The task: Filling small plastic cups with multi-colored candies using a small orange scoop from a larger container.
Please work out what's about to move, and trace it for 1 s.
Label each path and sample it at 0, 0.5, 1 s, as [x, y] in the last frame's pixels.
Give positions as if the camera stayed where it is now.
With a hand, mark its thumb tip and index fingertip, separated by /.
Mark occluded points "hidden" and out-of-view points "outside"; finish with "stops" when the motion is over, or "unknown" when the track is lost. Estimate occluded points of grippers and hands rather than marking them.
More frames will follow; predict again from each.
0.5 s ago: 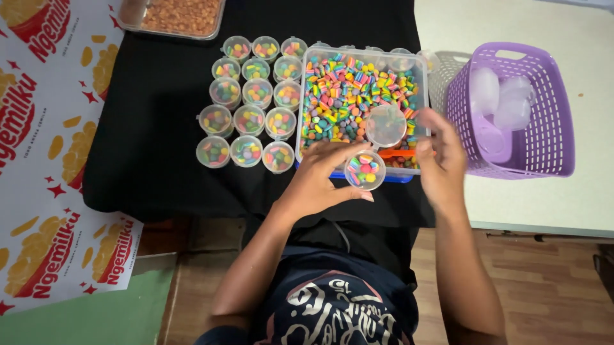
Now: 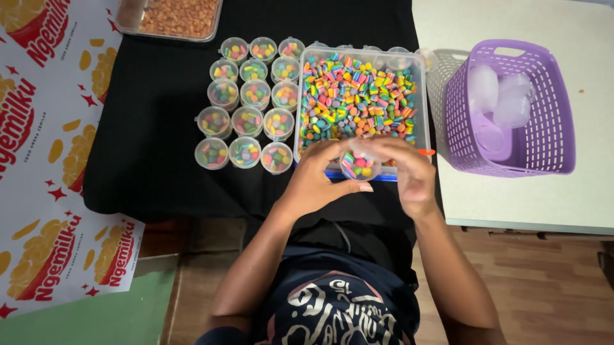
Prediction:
small clear candy cup with hinged lid: [360, 163] [351, 159] [352, 149]
left hand: [375, 188]/[365, 138] [366, 185]/[356, 135] [357, 169]/[348, 127]
right hand: [422, 207]/[375, 147] [358, 225]/[347, 163] [347, 161]/[346, 154]

